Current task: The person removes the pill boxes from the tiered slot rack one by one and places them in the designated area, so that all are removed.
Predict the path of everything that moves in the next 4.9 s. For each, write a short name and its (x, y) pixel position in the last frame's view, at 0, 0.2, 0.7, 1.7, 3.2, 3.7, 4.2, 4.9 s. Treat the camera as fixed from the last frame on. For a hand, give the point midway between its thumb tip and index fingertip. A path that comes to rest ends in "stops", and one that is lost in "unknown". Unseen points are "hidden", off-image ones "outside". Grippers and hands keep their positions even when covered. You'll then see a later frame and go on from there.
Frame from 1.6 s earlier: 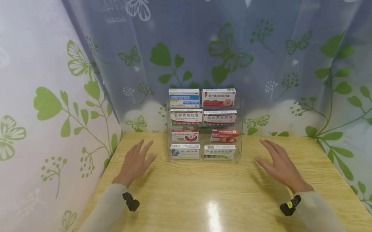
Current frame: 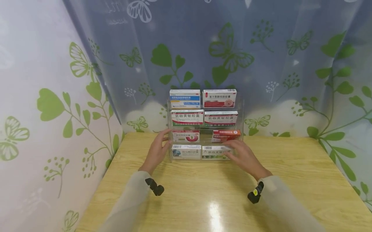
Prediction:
white and lime-green pill box: (217, 152) (217, 153) (217, 151) (202, 176) (197, 178) stops
right hand: (221, 147) (220, 148) (222, 147) (208, 166) (203, 167) (203, 157) (200, 145) (195, 148)

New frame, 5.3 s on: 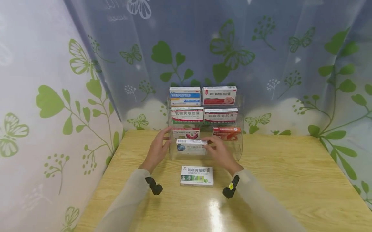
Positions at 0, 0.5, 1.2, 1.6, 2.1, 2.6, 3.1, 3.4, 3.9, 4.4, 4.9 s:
white pill box with blue head picture: (191, 147) (210, 149) (233, 168) (233, 176) stops
right hand: (202, 142) (221, 141) (242, 157) (241, 165) (238, 167) (237, 165) (241, 142) (236, 135) (234, 129) (231, 130) (229, 129)

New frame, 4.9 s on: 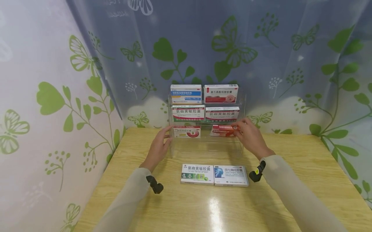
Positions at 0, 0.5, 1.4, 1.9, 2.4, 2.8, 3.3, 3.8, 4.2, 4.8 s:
red pill box: (225, 131) (224, 126) (268, 171) (263, 176) stops
right hand: (230, 128) (231, 121) (270, 159) (264, 165) (263, 165) (265, 156) (252, 136) (219, 129) (202, 128) (194, 130)

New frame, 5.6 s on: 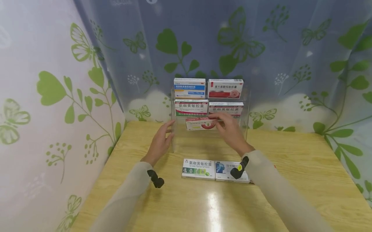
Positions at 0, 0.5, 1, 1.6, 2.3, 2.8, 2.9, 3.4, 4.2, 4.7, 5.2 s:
white pill box with red swirl: (201, 123) (249, 130) (291, 153) (300, 175) (296, 174) stops
white pill box with magenta and green bands: (226, 109) (226, 109) (226, 109) (226, 109) (226, 109) (226, 109) (226, 109) (226, 109) (225, 110) (225, 109) (231, 101)
right hand: (210, 119) (258, 126) (296, 146) (303, 165) (299, 164) (290, 144) (285, 138) (253, 114) (234, 108) (235, 105) (241, 100)

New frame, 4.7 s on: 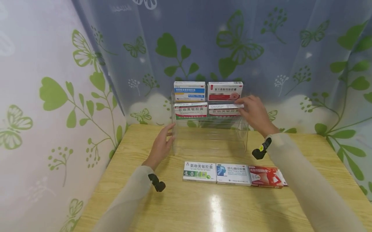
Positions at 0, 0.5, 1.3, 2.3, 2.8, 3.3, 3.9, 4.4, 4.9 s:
white pill box with magenta and green bands: (226, 111) (230, 103) (213, 176) (197, 193) (197, 193) (199, 192) stops
right hand: (235, 107) (241, 102) (223, 166) (210, 182) (209, 197) (211, 195) (213, 193) (217, 147) (210, 109)

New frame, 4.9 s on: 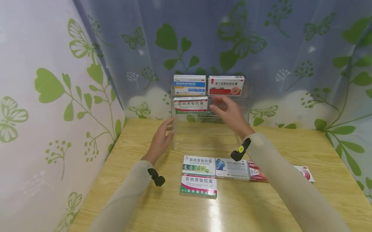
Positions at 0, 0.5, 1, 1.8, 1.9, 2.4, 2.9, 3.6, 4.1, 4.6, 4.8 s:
white pill box with magenta and green bands: (191, 105) (191, 106) (197, 98) (237, 144) (240, 153) (242, 189) (238, 189) stops
right hand: (210, 104) (203, 102) (211, 97) (252, 136) (254, 146) (252, 175) (250, 176) (250, 176) (260, 149) (251, 96) (244, 84)

